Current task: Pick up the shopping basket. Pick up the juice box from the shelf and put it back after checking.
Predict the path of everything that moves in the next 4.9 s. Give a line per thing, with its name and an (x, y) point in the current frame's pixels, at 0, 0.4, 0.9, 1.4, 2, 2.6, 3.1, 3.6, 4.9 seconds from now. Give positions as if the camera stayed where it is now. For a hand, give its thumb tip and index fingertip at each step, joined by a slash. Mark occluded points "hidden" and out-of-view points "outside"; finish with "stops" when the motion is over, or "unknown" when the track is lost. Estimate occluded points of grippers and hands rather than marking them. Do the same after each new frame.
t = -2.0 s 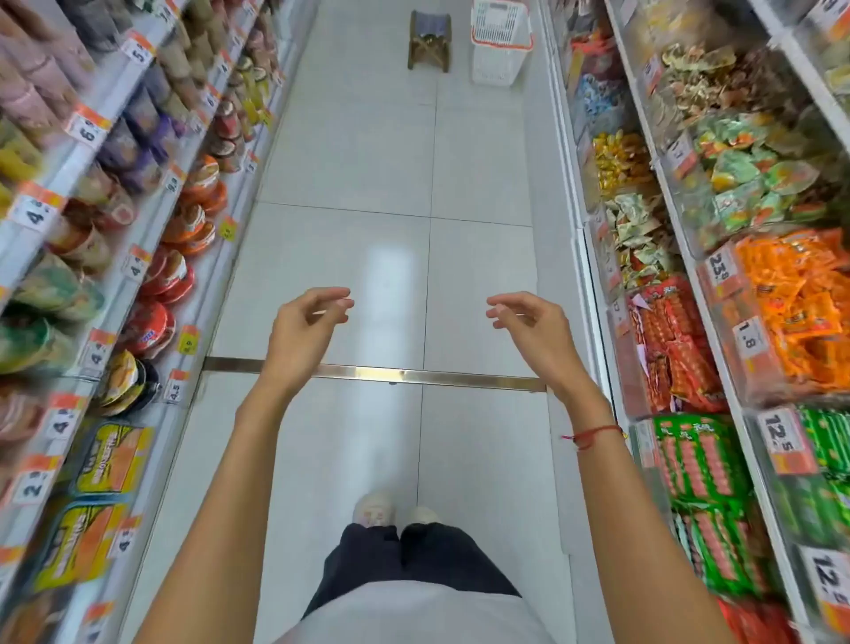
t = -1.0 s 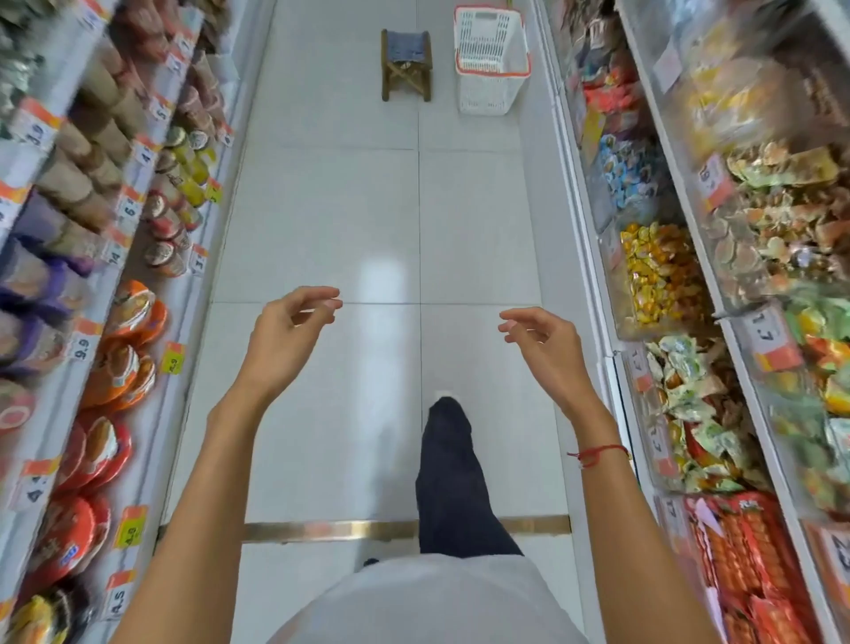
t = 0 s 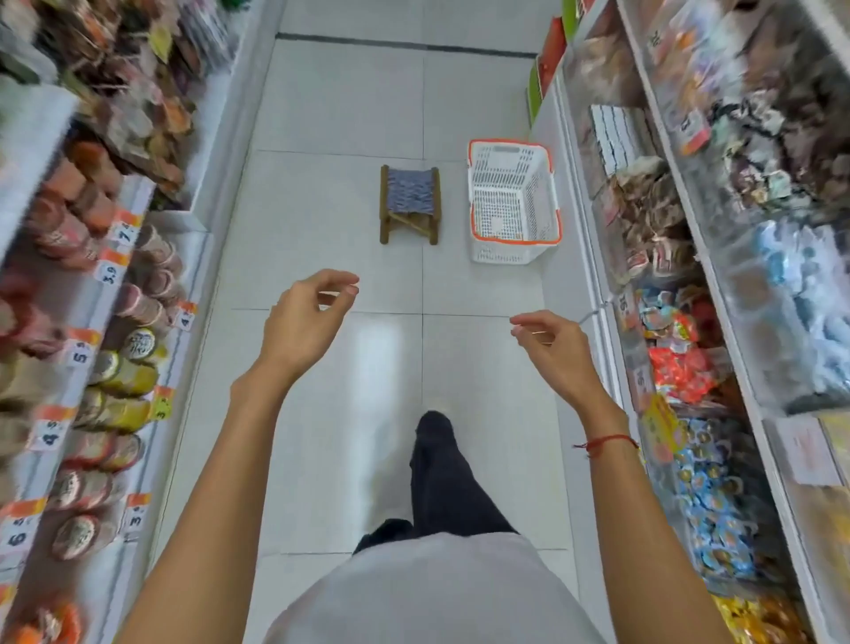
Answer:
small apple juice box: hidden hidden (594, 112) (594, 112) (594, 112) (594, 112) (594, 112) (594, 112) (542, 132)
left hand: (355, 286)/(361, 282) (369, 110)/(371, 115) outside outside outside (585, 94)/(600, 90) (585, 106)/(599, 96) (587, 104)/(597, 96) (547, 122)/(552, 128)
right hand: (517, 330)/(510, 324) (506, 112)/(499, 111) (527, 13)/(523, 9) (599, 5)/(595, 3) (622, 27)/(617, 29) (590, 123)/(597, 123) (593, 120)/(596, 125) (593, 114)/(602, 118) (554, 122)/(551, 126)

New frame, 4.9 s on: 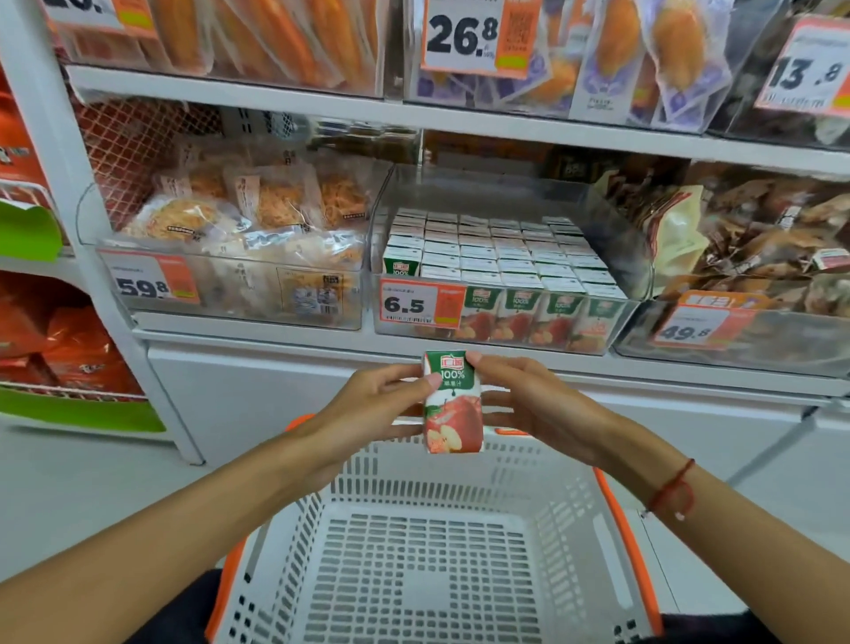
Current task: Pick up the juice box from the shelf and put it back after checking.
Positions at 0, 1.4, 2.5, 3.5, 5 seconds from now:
small apple juice box: (453, 402) (448, 386) (452, 399) (464, 383) (445, 365)
left hand: (437, 375)/(447, 368) (448, 374)/(439, 372) (461, 384)/(462, 376) (450, 411)/(457, 363) (459, 366)/(425, 313)
right hand: (461, 354)/(436, 369) (456, 421)/(459, 368) (447, 416)/(461, 369) (477, 408)/(485, 369) (467, 385)/(448, 384)

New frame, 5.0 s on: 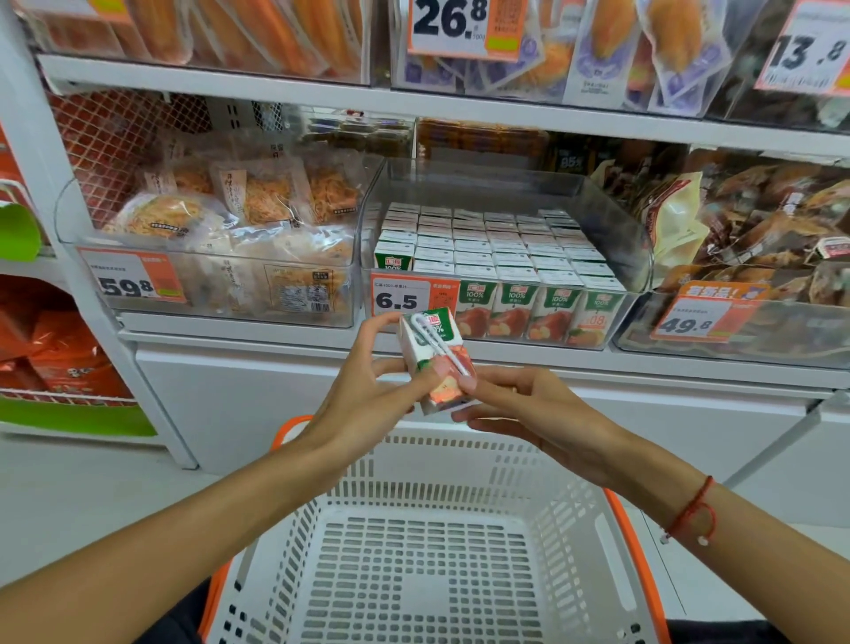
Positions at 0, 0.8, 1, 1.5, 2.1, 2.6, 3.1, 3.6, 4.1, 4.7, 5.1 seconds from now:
small apple juice box: (437, 360) (413, 279) (376, 209) (394, 254) (391, 263) stops
small apple juice box: (394, 256) (394, 256) (394, 256) (394, 256) (394, 256) (394, 256) (404, 234) (468, 323) (462, 398) (465, 385) (448, 373)
left hand: (451, 361)/(415, 307) (394, 262)/(379, 236) (373, 206)/(360, 156) (399, 260)/(415, 222) (386, 254)/(401, 238) (387, 278)/(363, 214) (388, 275)/(361, 211) (411, 286)/(415, 257) (456, 388)/(462, 371) (455, 376)/(457, 362) (440, 372)/(454, 362)
right hand: (460, 380)/(440, 380) (448, 331)/(441, 299) (462, 278)/(457, 254) (464, 289)/(460, 266) (460, 286)/(458, 265) (390, 254)/(391, 242) (389, 235)/(393, 214) (467, 280)/(452, 279) (474, 345)/(453, 348) (476, 377)/(460, 358) (461, 407)/(457, 352)

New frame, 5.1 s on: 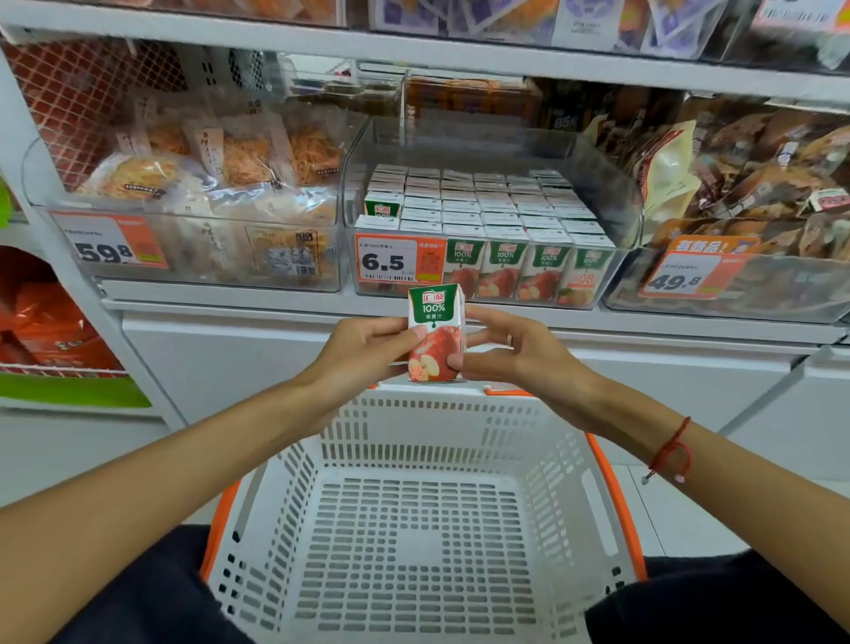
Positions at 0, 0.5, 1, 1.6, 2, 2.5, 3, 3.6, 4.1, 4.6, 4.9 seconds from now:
small apple juice box: (436, 333) (430, 375) (434, 340) (435, 350) (445, 342) (441, 361) (432, 335) (440, 320) (437, 346) (438, 357) (429, 335)
left hand: (426, 330)/(441, 320) (448, 357)/(447, 348) (431, 313)/(432, 314) (428, 334)/(433, 332) (446, 340)/(448, 330) (449, 352)/(459, 343) (441, 345)/(432, 293) (444, 359)/(442, 291) (437, 332)/(432, 307) (431, 325)/(427, 349) (437, 344)/(405, 296)
right hand: (447, 364)/(444, 311) (453, 352)/(458, 346) (444, 369)/(430, 330) (444, 357)/(439, 340) (430, 368)/(454, 341) (462, 322)/(449, 314) (456, 357)/(442, 307) (459, 356)/(456, 273) (453, 389)/(437, 291) (465, 335)/(454, 345) (442, 359)/(440, 332)

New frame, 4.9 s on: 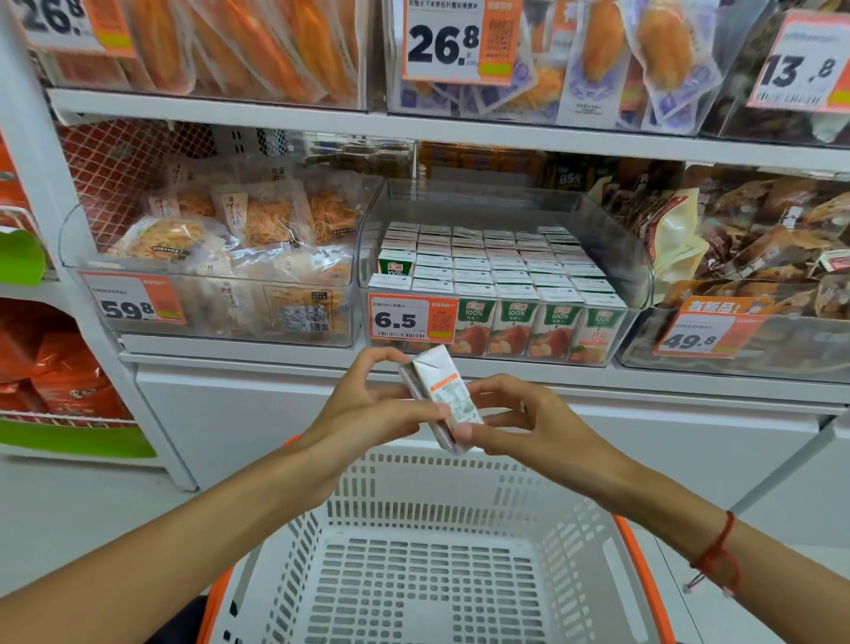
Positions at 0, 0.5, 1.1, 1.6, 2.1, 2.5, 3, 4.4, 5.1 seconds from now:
small apple juice box: (441, 398) (453, 381) (390, 223) (409, 251) (393, 270) stops
small apple juice box: (396, 264) (396, 264) (396, 264) (396, 264) (396, 264) (396, 264) (396, 264) (462, 403) (446, 381)
left hand: (450, 409)/(417, 357) (446, 376)/(442, 367) (400, 226)/(404, 184) (419, 243)/(431, 209) (391, 257)/(401, 226) (371, 274)/(357, 227) (378, 280)/(357, 226) (447, 396)/(463, 374) (433, 378)/(435, 366)
right hand: (455, 426)/(452, 395) (458, 420)/(462, 348) (456, 304)/(457, 277) (456, 306)/(459, 275) (406, 270)/(395, 259) (392, 272)/(384, 262) (396, 262)/(397, 252) (468, 356)/(460, 356) (460, 421)/(449, 355)

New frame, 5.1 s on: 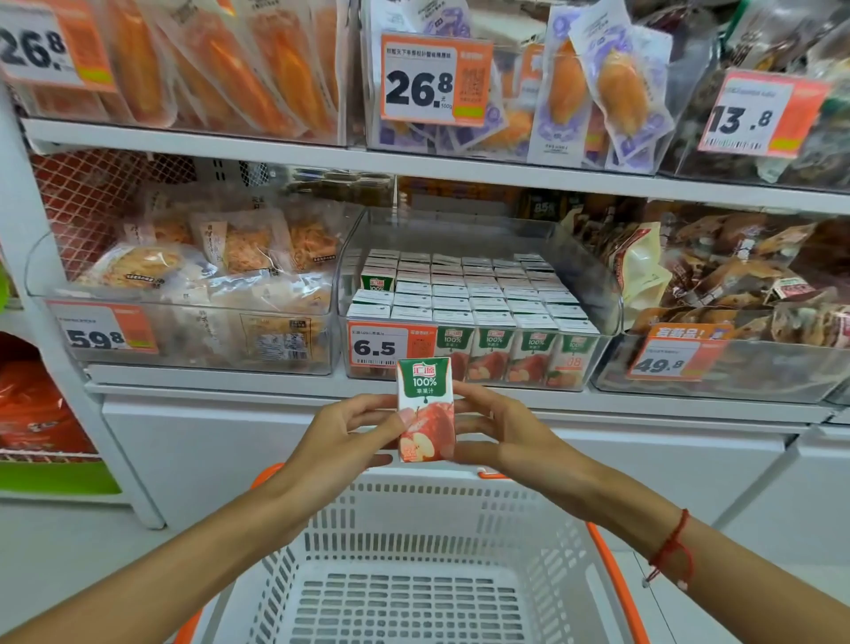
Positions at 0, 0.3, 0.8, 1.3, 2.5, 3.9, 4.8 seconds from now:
small apple juice box: (425, 409) (415, 406) (420, 433) (417, 404) (414, 434) (402, 407) (413, 408)
left hand: (411, 408)/(413, 395) (404, 408)/(398, 397) (426, 430)/(420, 412) (406, 406)/(415, 390) (431, 427)/(426, 406) (397, 384)/(394, 365) (408, 411)/(416, 394)
right hand: (439, 451)/(427, 384) (414, 452)/(431, 373) (443, 400)/(443, 408) (418, 437)/(418, 405) (436, 432)/(428, 419) (428, 450)/(414, 385) (413, 427)/(416, 382)

